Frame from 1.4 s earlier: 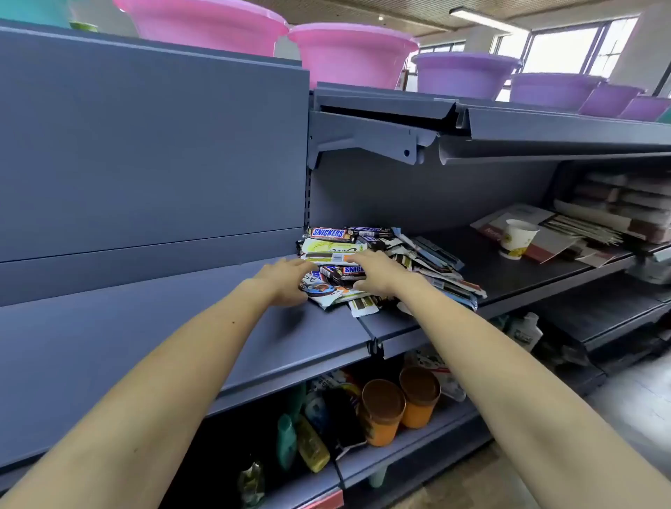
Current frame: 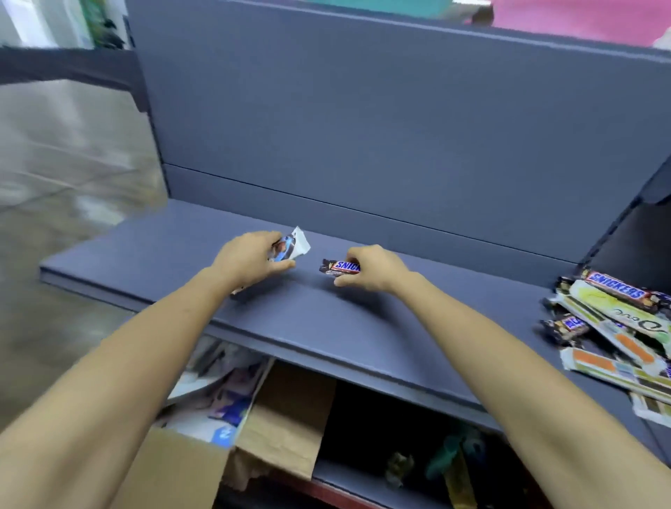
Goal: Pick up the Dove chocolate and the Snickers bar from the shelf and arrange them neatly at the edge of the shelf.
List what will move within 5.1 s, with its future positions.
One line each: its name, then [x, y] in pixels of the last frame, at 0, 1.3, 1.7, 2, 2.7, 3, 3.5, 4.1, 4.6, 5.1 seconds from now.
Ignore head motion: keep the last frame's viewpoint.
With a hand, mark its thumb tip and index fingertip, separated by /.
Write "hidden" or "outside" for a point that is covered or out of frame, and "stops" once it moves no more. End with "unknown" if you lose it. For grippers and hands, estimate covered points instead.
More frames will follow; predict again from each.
white and blue Dove bar: [285, 249] [191, 226] [196, 213] [192, 208] [198, 197] stops
Snickers bar: [345, 268] [256, 272] [256, 272] [256, 272] [256, 272] [256, 272] [256, 272] [270, 269] [267, 263] [260, 248]
left hand: [294, 257]/[283, 246] [183, 238]/[191, 198] [172, 236]/[175, 218] [165, 230]/[170, 228] [167, 231]/[170, 234] [167, 231]/[170, 235] [165, 232]/[168, 237] [189, 230]/[200, 229] [244, 259]/[249, 255] [237, 240]/[239, 240]
right hand: [334, 281]/[351, 272] [191, 225]/[199, 232] [213, 214]/[219, 213] [211, 209]/[219, 211] [223, 199]/[226, 198] [231, 198]/[229, 202] [223, 214]/[220, 206] [260, 263]/[271, 255] [273, 276]/[279, 258] [269, 251]/[273, 247]

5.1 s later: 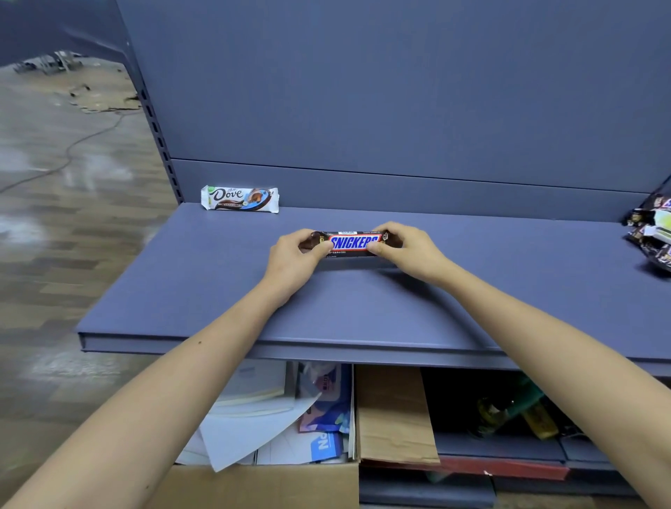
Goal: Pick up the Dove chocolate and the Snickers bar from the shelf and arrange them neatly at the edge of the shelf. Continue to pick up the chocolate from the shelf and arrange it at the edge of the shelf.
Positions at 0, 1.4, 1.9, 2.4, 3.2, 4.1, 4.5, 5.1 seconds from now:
Snickers bar: [353, 244] [325, 202] stops
white and orange Dove bar: hidden hidden outside outside outside [486, 213] [339, 237] [292, 240]
white and orange Dove bar: hidden hidden outside outside [650, 289] [520, 228] [381, 246] [324, 246]
left hand: [329, 240]/[330, 239] [299, 243]/[292, 241] [347, 215]/[346, 214] [584, 249]/[581, 240] outside [480, 219]/[459, 219] [336, 245]/[314, 246] [288, 246]/[270, 243]
right hand: [368, 245]/[368, 239] [345, 203]/[349, 196] [449, 226]/[446, 218] [657, 266]/[655, 253] outside [555, 240]/[550, 224] [394, 257]/[390, 239] [332, 254]/[331, 232]

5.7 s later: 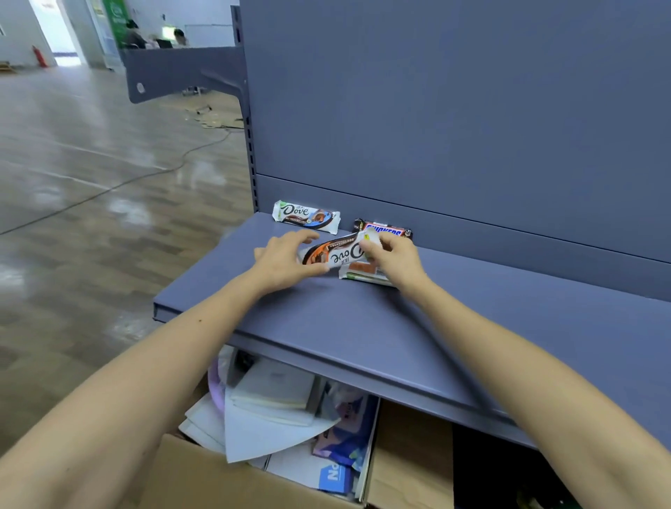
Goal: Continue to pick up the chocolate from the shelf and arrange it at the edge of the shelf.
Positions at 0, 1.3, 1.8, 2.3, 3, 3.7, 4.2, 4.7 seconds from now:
white and orange Dove bar: [338, 251] [308, 233] [296, 224] [302, 217] stops
white and orange Dove bar: [367, 273] [367, 273] [367, 273] [367, 273] [376, 274] [335, 240] [286, 239] [315, 237]
left hand: [329, 262]/[320, 233] [274, 264]/[267, 263] [274, 265]/[269, 264] [274, 264]/[271, 262] [266, 259]/[266, 253] [337, 262]/[335, 258] [306, 254]/[302, 255] [264, 273]/[259, 270]
right hand: [361, 242]/[364, 256] [333, 248]/[334, 251] [324, 226]/[328, 227] [329, 218]/[334, 217] [351, 280]/[356, 257] [345, 215]/[327, 221] [317, 264]/[318, 267] [335, 245]/[335, 253]

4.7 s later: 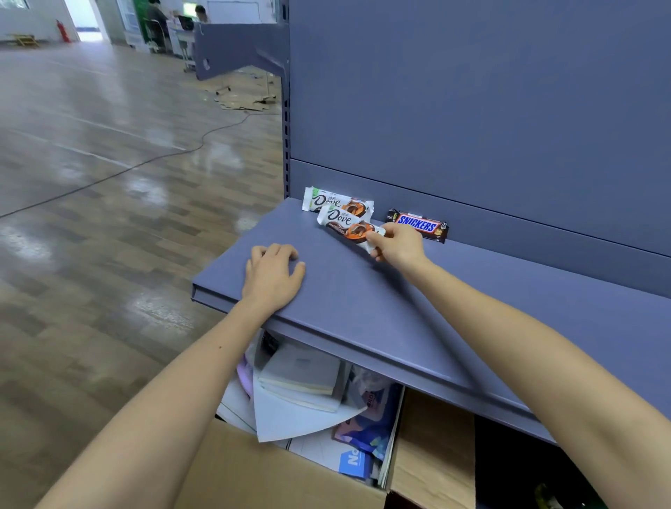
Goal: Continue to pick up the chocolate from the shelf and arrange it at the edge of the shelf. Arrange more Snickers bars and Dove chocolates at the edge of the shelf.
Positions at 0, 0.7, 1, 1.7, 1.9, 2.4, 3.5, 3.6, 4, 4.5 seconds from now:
white and orange Dove bar: [351, 226] [335, 206] stops
Snickers bar: hidden hidden hidden outside outside outside outside outside [532, 272] [474, 255]
white and blue Dove bar: hidden hidden hidden outside outside outside outside outside [571, 314] [489, 302]
left hand: [300, 259]/[294, 256] [300, 254]/[291, 257] [299, 253]/[290, 257] [496, 252]/[494, 246] [632, 302]/[628, 293] outside outside [669, 322]/outside [527, 279]/[531, 264] [458, 248]/[464, 241]
right hand: [371, 234]/[373, 243] [361, 216]/[368, 220] [362, 213]/[371, 208] [536, 285]/[527, 282] outside/[669, 336] outside outside outside [571, 302]/[572, 281] [489, 271]/[484, 253]

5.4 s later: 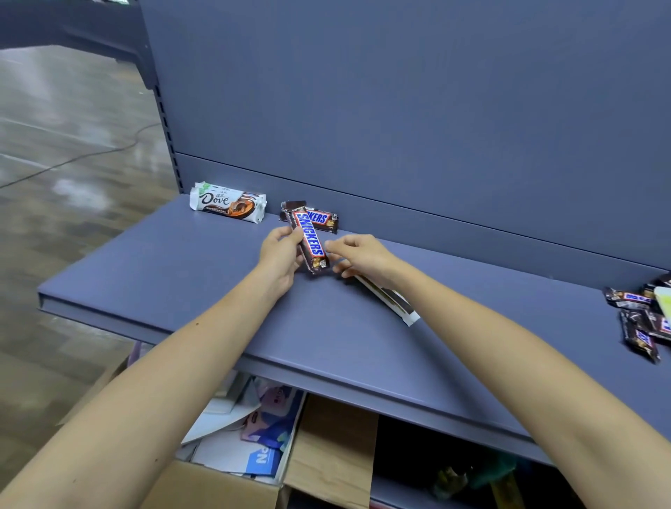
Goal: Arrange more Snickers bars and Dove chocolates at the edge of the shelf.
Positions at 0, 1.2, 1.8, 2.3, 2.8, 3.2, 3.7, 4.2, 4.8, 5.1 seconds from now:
Snickers bar: [308, 238] [308, 220] stops
white and blue Dove bar: [386, 296] [386, 296] [386, 296] [370, 285] [319, 256] [257, 218] [237, 227] [227, 208] stops
left hand: [301, 230]/[302, 228] [280, 248]/[279, 247] [277, 248]/[276, 249] [306, 248]/[310, 245] [308, 268]/[310, 274] [263, 233]/[264, 233] [191, 256]/[194, 248] [191, 253]/[197, 252] [189, 253]/[194, 253] [262, 229]/[269, 225]
right hand: [324, 242]/[328, 254] [337, 226]/[336, 230] [336, 239]/[349, 228] [331, 248]/[344, 263] [322, 216]/[302, 223] [279, 241]/[276, 251] [257, 230]/[267, 242] [249, 209]/[262, 214] [248, 220]/[264, 205] [320, 236]/[325, 227]

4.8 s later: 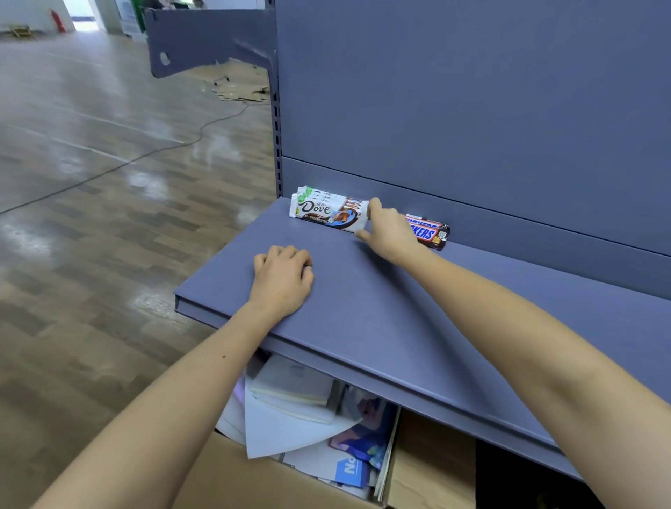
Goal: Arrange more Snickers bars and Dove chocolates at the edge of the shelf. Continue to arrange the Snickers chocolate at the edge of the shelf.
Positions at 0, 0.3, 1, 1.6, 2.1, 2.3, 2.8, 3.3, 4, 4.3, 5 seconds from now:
long Snickers bar: hidden hidden hidden outside outside [576, 287] [499, 267] [504, 268] [499, 242] [499, 249] [474, 257]
white and green Dove bar: hidden hidden outside outside outside outside [637, 317] [657, 323] stops
left hand: [305, 262]/[306, 262] [382, 241]/[385, 236] outside outside [662, 314]/[640, 300] [563, 298]/[550, 285] [488, 283]/[477, 260] [480, 281]/[466, 247] [495, 233]/[510, 237] [483, 236]/[503, 239] [472, 276]/[458, 277]
right hand: [359, 229]/[374, 213] [439, 250]/[442, 240] outside outside outside [643, 326]/[650, 284] [568, 303]/[566, 265] [535, 257]/[539, 263] [519, 242]/[503, 251] [513, 264]/[510, 262] [489, 265]/[486, 265]

